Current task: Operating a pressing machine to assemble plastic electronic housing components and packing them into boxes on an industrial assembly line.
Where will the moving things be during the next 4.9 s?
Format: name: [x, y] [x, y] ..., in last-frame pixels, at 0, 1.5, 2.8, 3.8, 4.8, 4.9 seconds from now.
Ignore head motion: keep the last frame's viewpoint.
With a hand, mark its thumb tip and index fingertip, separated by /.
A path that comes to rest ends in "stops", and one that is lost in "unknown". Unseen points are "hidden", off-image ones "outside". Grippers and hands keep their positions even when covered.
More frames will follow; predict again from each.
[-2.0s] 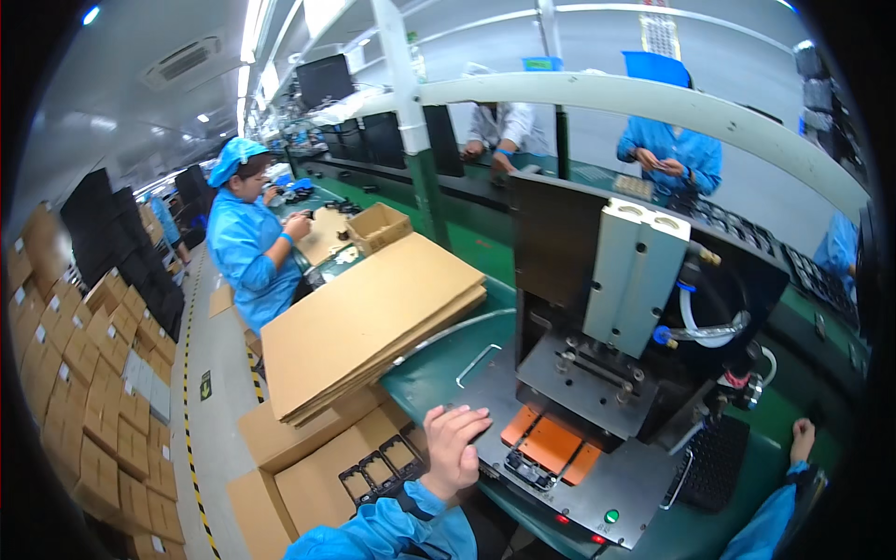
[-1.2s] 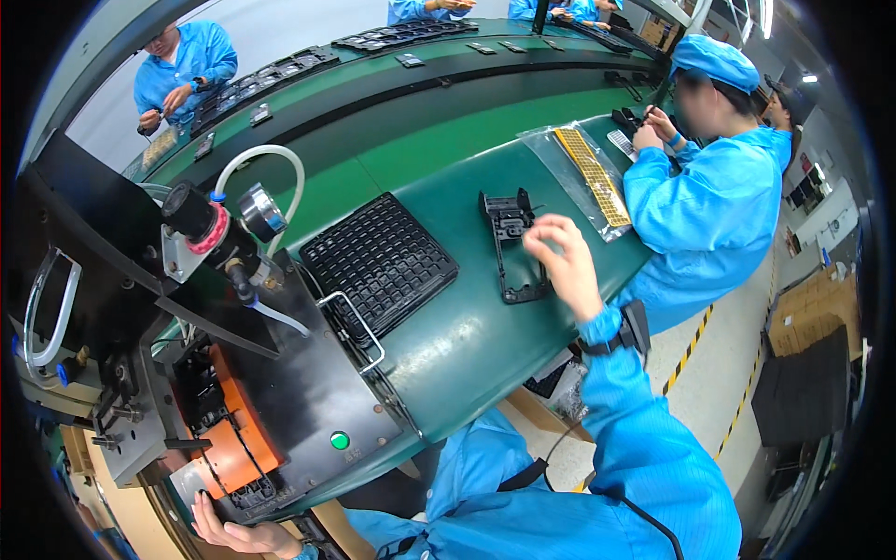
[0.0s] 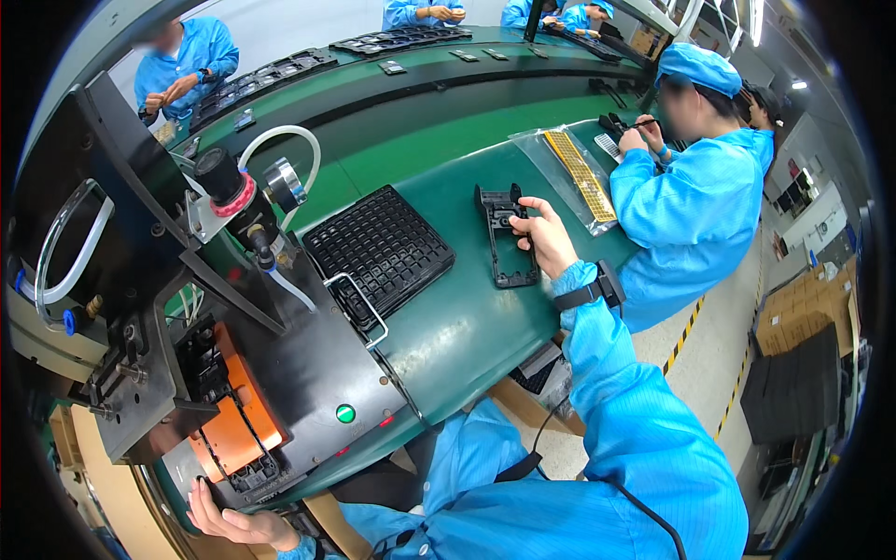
black plastic housing frame: [232, 427] [232, 427] outside outside hidden hidden
black plastic housing frame: [507, 235] [507, 235] [276, 485] [224, 446] [232, 436] [232, 436]
left hand: [223, 512]/[196, 483] [220, 508]/[196, 480] outside [272, 554]/[253, 544] [243, 505]/[210, 476] [242, 507]/[211, 479]
right hand: [512, 221]/[518, 201] [517, 222]/[525, 202] [358, 541]/[322, 533] [264, 482]/[235, 458] [395, 382]/[374, 348] [384, 281]/[376, 270]

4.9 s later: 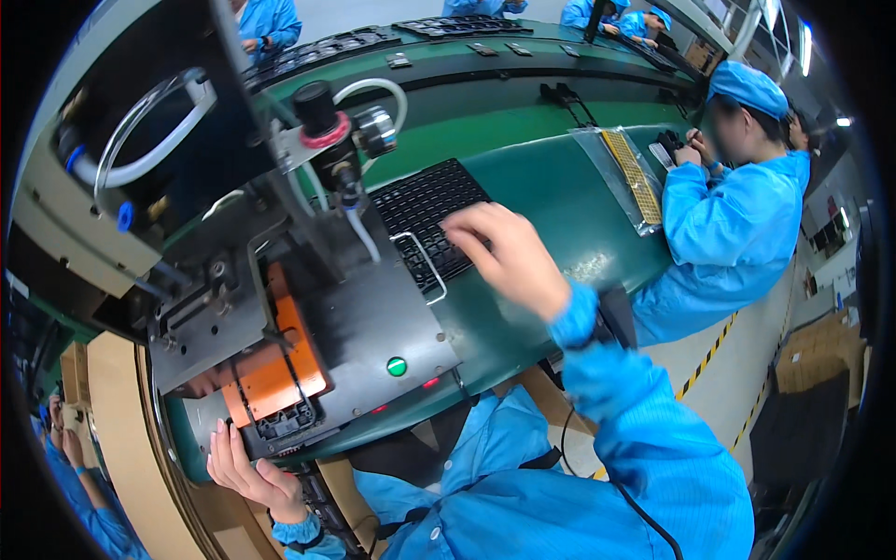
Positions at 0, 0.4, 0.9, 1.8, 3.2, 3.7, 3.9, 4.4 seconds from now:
black plastic housing frame: [567, 102] [567, 102] [567, 102] [551, 103] [561, 217] stops
left hand: [261, 454]/[233, 421] [255, 460]/[229, 426] [255, 457]/[234, 426] [259, 471]/[234, 440] [246, 458]/[220, 424] [244, 460]/[214, 427] stops
right hand: [455, 244]/[448, 232] [407, 197]/[404, 195] [455, 146]/[452, 148] [543, 132]/[542, 135] [590, 234]/[588, 227] [575, 193]/[572, 189] stops

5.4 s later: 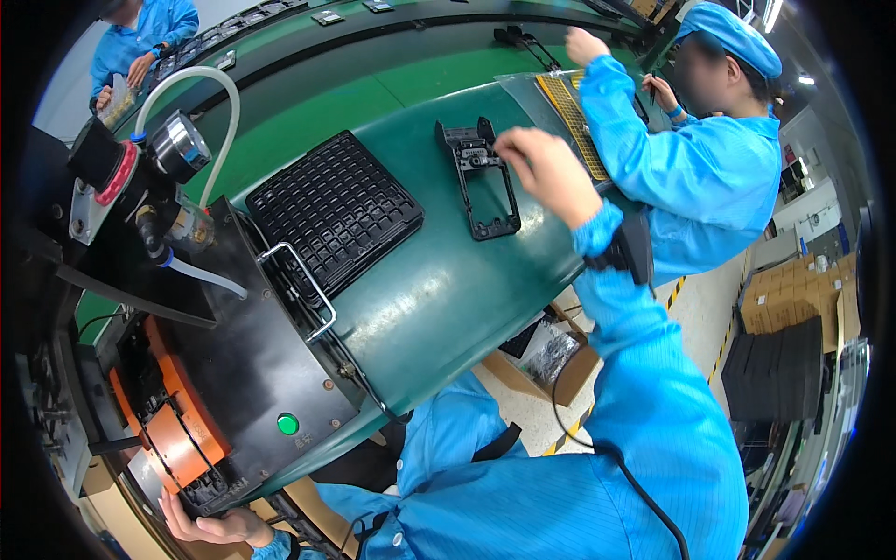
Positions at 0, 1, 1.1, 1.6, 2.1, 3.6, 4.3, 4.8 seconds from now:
black plastic housing frame: [175, 437] [175, 469] [190, 493] outside outside hidden hidden outside
black plastic housing frame: [479, 179] [315, 426] [304, 442] [214, 449] [177, 421] [185, 451] stops
left hand: [197, 520]/[164, 491] [223, 489]/[204, 486] [256, 542]/[245, 545] outside outside [198, 471]/[165, 437] [193, 515]/[166, 483] [202, 518]/[180, 482]
right hand: [505, 156]/[506, 150] [378, 531]/[352, 516] [367, 540]/[343, 526] [298, 517]/[270, 499] [214, 462]/[201, 439] [226, 477]/[189, 408] [282, 196]/[278, 190] [287, 183]/[289, 181]

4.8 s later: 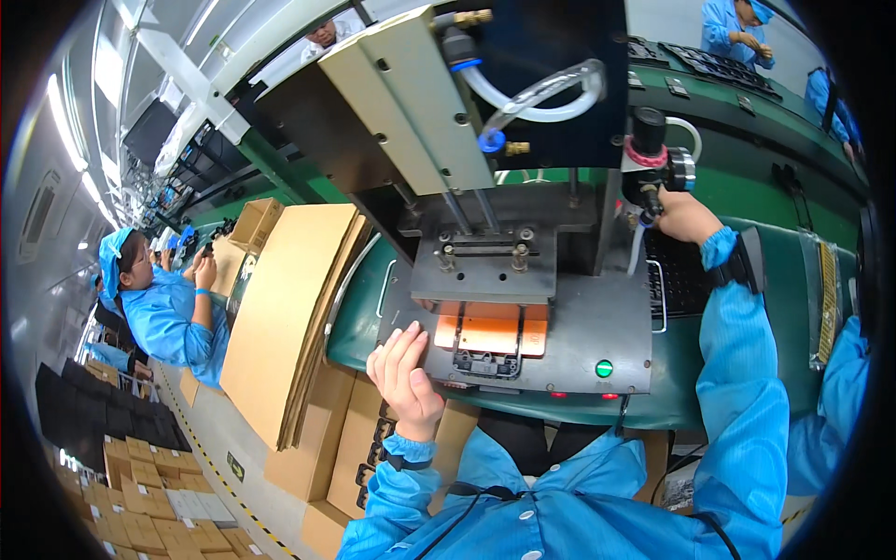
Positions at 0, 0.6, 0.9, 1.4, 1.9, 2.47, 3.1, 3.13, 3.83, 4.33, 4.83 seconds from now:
black plastic housing frame: [490, 340] [490, 340] [490, 340] [490, 340] [490, 340] [490, 340] [490, 340] [490, 340] [490, 340] [490, 320] [486, 315]
black plastic housing frame: [794, 193] [794, 193] [794, 193] [794, 193] [789, 246] [774, 313] [767, 334] [767, 334] [767, 334] [761, 350] [654, 386]
left hand: [421, 368]/[424, 334] [400, 369]/[400, 335] [425, 362]/[433, 337] [424, 355]/[431, 333] [426, 355]/[433, 333] [385, 358]/[383, 328] [390, 353]/[389, 322] [390, 353]/[389, 322] [408, 354]/[408, 324] [508, 376]/[515, 337] [486, 374]/[506, 367]
right hand: [656, 218]/[657, 217] [764, 231]/[760, 227] [796, 238]/[793, 232] [777, 217]/[776, 215] [769, 201]/[769, 203] [733, 376]/[735, 373] [772, 326]/[773, 323] [772, 325]/[772, 322] [782, 333]/[788, 320] [738, 401]/[746, 389] [588, 483]/[610, 463]

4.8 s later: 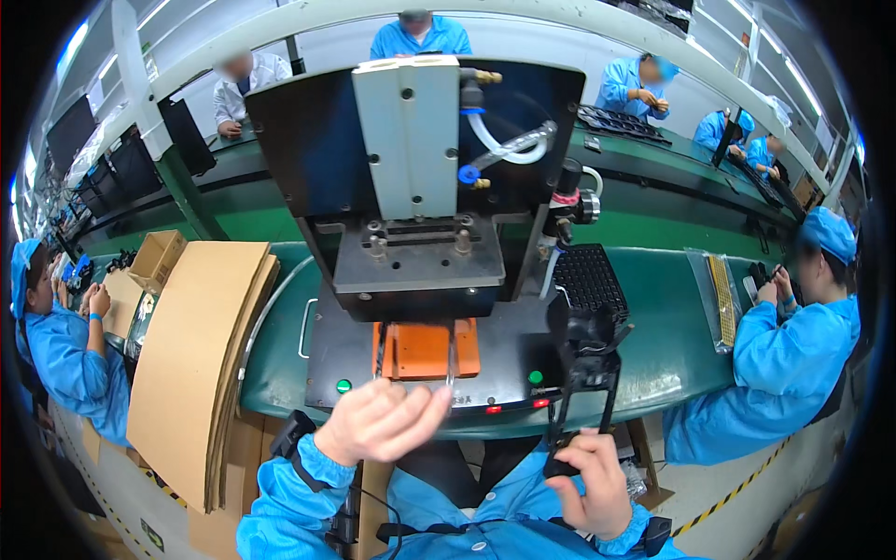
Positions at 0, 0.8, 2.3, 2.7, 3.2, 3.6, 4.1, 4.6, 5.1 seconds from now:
black plastic housing frame: [417, 350] [276, 480] [300, 525] [275, 505] [284, 433] [268, 449] stops
black plastic housing frame: [585, 385] [454, 395] [457, 374] [465, 370] [447, 378] [426, 349] stops
left hand: [420, 409]/[443, 398] [263, 500]/[269, 501] [282, 545]/[287, 543] [266, 528]/[268, 526] [278, 460]/[272, 465] [302, 445]/[295, 430] [404, 383]/[392, 340] [362, 419]/[346, 374] [340, 415]/[326, 378]
right hand: [546, 486]/[560, 463] [468, 469]/[476, 443] [467, 437]/[473, 408] [473, 434]/[479, 406] [446, 448]/[448, 417] [410, 398]/[408, 370] [417, 424]/[412, 381] [486, 422]/[509, 362] [553, 268]/[552, 263]

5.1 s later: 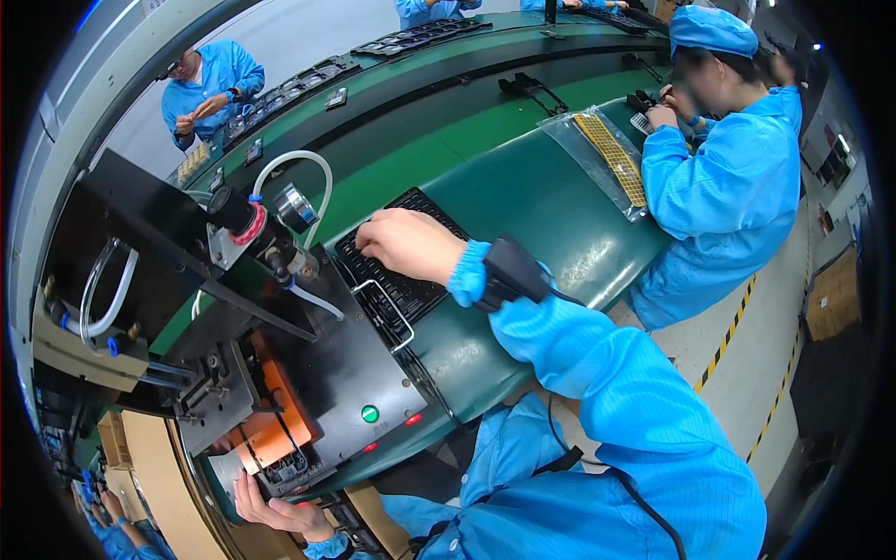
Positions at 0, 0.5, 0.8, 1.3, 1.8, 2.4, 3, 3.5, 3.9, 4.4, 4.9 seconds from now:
black plastic housing frame: [532, 92] [532, 92] [532, 92] [532, 92] [508, 96] [495, 95] [525, 245] [525, 245] [525, 245] [521, 244] [532, 318]
left hand: [271, 500]/[244, 475] [278, 481]/[259, 460] [276, 492]/[260, 471] [272, 500]/[249, 477] [273, 507]/[253, 483] [277, 509]/[257, 489] [260, 508]/[236, 482] [261, 508]/[237, 482] [263, 508]/[237, 481] [296, 491]/[265, 473] [315, 464]/[286, 451]
right hand: [370, 252]/[368, 246] [383, 206]/[368, 199] [373, 211]/[367, 206] [499, 192]/[495, 187] [521, 126]/[520, 127] [489, 131]/[490, 129] [549, 268]/[546, 264] [534, 229]/[531, 226] [530, 229]/[525, 222] [540, 288]/[535, 268] [530, 404]/[535, 381]

